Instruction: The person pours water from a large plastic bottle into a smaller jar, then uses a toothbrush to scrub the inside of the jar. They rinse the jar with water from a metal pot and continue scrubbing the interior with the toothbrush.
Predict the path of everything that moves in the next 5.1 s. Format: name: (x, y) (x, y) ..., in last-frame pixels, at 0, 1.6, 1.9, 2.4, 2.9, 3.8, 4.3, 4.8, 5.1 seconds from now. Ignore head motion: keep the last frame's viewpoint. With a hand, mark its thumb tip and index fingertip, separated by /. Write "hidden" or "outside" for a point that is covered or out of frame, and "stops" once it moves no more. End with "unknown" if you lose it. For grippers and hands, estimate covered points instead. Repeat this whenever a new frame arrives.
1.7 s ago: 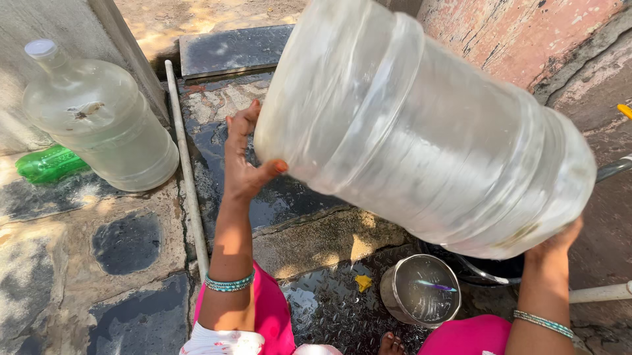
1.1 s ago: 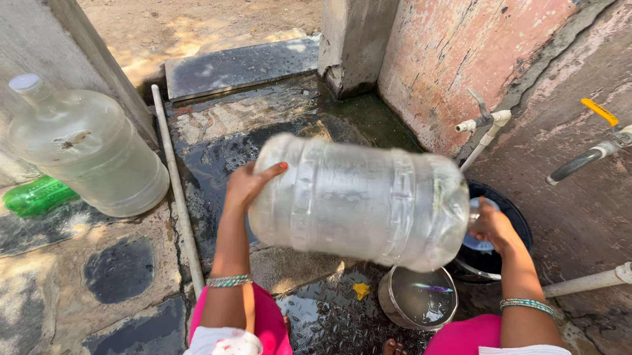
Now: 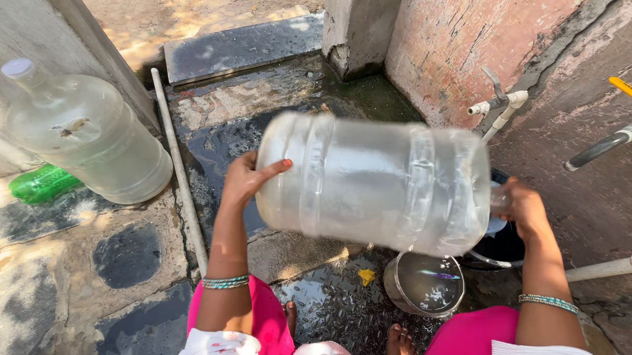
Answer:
large clear plastic water jug: (373, 183) (493, 88) (468, 98) (427, 90) (439, 74) (362, 68) (440, 52) (421, 63) (437, 59)
left hand: (285, 170)/(263, 161) outside (370, 172)/(384, 164) (372, 162)/(381, 157) (370, 154)/(382, 149) (345, 162)/(364, 153) (356, 163)/(375, 157) (360, 167)/(372, 158) (360, 164)/(381, 161)
right hand: (508, 184)/(498, 192) (423, 176)/(429, 161) (389, 175)/(393, 160) (381, 155)/(393, 151) (382, 148)/(395, 139) (363, 151)/(378, 138) (375, 141)/(391, 131) (377, 147)/(396, 137) (390, 143)/(404, 128)

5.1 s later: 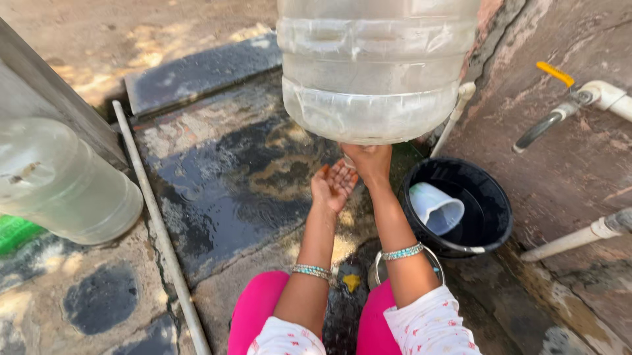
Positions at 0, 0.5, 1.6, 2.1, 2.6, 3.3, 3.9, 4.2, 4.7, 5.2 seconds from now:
large clear plastic water jug: (375, 54) (412, 123) (423, 66) (358, 42) (347, 63) (374, 60) (175, 67) (432, 32) (172, 60) (401, 52)
left hand: (323, 164)/(343, 158) (380, 203)/(386, 184) (349, 161)/(371, 157) (331, 161)/(348, 158) (252, 135)/(276, 132) (166, 121)/(175, 75) (130, 136)/(149, 99) (201, 126)/(241, 95) (158, 149)/(183, 127) (207, 118)/(229, 99)
right hand: (343, 139)/(356, 123) (385, 150)/(390, 142) (376, 125)/(392, 110) (351, 136)/(363, 128) (344, 153)/(355, 136) (288, 160)/(297, 141) (318, 142)/(332, 113) (336, 161)/(349, 140) (315, 170)/(326, 145) (322, 158)/(334, 133)

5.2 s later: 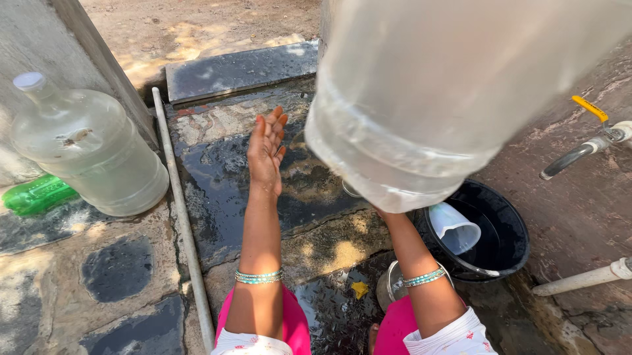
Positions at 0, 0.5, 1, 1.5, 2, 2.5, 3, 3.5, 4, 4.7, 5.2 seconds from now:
large clear plastic water jug: (444, 84) (415, 87) (348, 104) (439, 100) (359, 97) (457, 103) (348, 100) (440, 103) (363, 103) (388, 68) (373, 78)
left hand: (258, 118)/(277, 104) (267, 114)/(285, 92) (232, 117)/(256, 101) (299, 135)/(319, 101) (251, 124)/(251, 114) (327, 130)/(335, 100) (248, 125)/(259, 113) (299, 126)/(319, 110) (261, 122)/(272, 118) (315, 154)/(333, 143) (322, 159)/(336, 151)
right hand: (352, 172)/(367, 151) (351, 170)/(366, 153) (352, 180)/(364, 159) (373, 162)/(396, 147) (359, 169)/(375, 150) (377, 161)/(391, 153) (364, 168)/(382, 147) (377, 161)/(387, 152) (359, 167)/(368, 156) (359, 142)/(377, 126) (340, 140)/(366, 124)

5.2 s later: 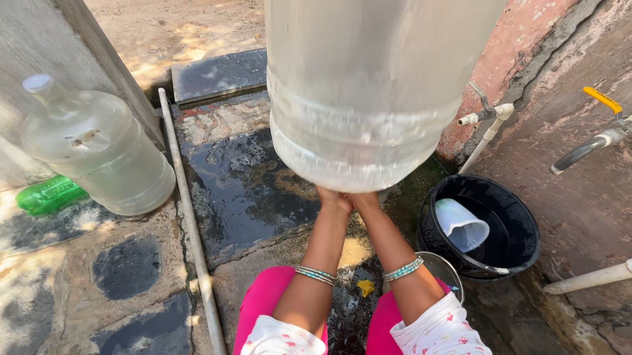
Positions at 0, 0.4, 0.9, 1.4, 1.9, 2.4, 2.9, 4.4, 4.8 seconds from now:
large clear plastic water jug: (370, 79) (368, 66) (417, 70) (424, 85) (366, 87) (365, 76) (387, 60) (393, 91) (367, 88)
left hand: (324, 162)/(337, 153) (328, 159)/(342, 149) (324, 163)/(340, 153) (332, 161)/(346, 154) (312, 162)/(326, 151) (311, 160)/(326, 152) (315, 162)/(336, 155) (339, 172)/(329, 147) (309, 163)/(327, 152)
right hand: (340, 143)/(366, 125) (325, 160)/(340, 139) (341, 152)/(356, 141) (355, 155)/(371, 145) (335, 163)/(354, 150) (333, 158)/(351, 145) (341, 153)/(359, 141) (325, 178)/(342, 158) (325, 163)/(344, 149)

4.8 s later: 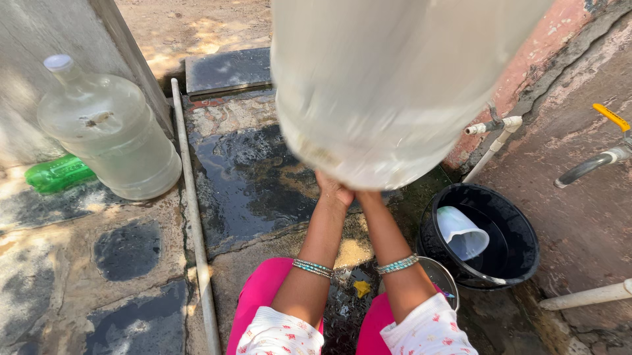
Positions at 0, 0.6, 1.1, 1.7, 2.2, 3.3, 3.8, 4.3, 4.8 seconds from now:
large clear plastic water jug: (390, 79) (389, 60) (399, 63) (252, 78) (453, 88) (307, 92) (492, 113) (317, 105) (540, 171)
left hand: (325, 150)/(344, 141) (334, 154)/(349, 145) (328, 149)/(346, 141) (233, 124)/(253, 112) (277, 110)/(290, 88) (258, 126)/(275, 106) (325, 117)/(328, 91) (270, 133)/(293, 113) (470, 190)/(452, 135)
right hand: (341, 151)/(360, 139) (344, 144)/(364, 133) (351, 145)/(371, 130) (376, 154)/(390, 137) (365, 167)/(380, 150) (383, 161)/(403, 146) (394, 156)/(406, 145) (396, 164)/(413, 142) (475, 202)/(489, 196)

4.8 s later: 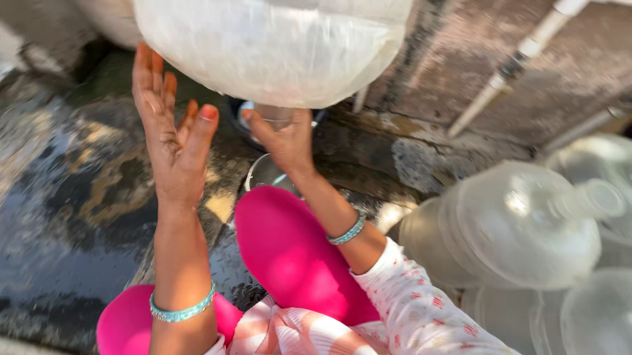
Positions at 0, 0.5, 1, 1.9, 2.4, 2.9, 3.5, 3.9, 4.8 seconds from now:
large clear plastic water jug: (272, 39) (436, 109) (468, 161) (479, 140) hidden hidden hidden hidden hidden
large clear plastic water jug: hidden hidden hidden hidden outside outside outside outside (187, 198)
purple and teal toothbrush: (300, 192) (300, 192) (300, 192) (300, 192) (300, 192) (300, 192) (300, 192) (300, 192) (309, 166)
left hand: (208, 117)/(150, 64) (381, 139)/(382, 103) (468, 142)/(478, 117) (303, 223)/(297, 187) outside unknown
right hand: (247, 111)/(258, 93) (374, 113)/(345, 106) (467, 151)/(428, 132) (495, 100)/(556, 87) unknown

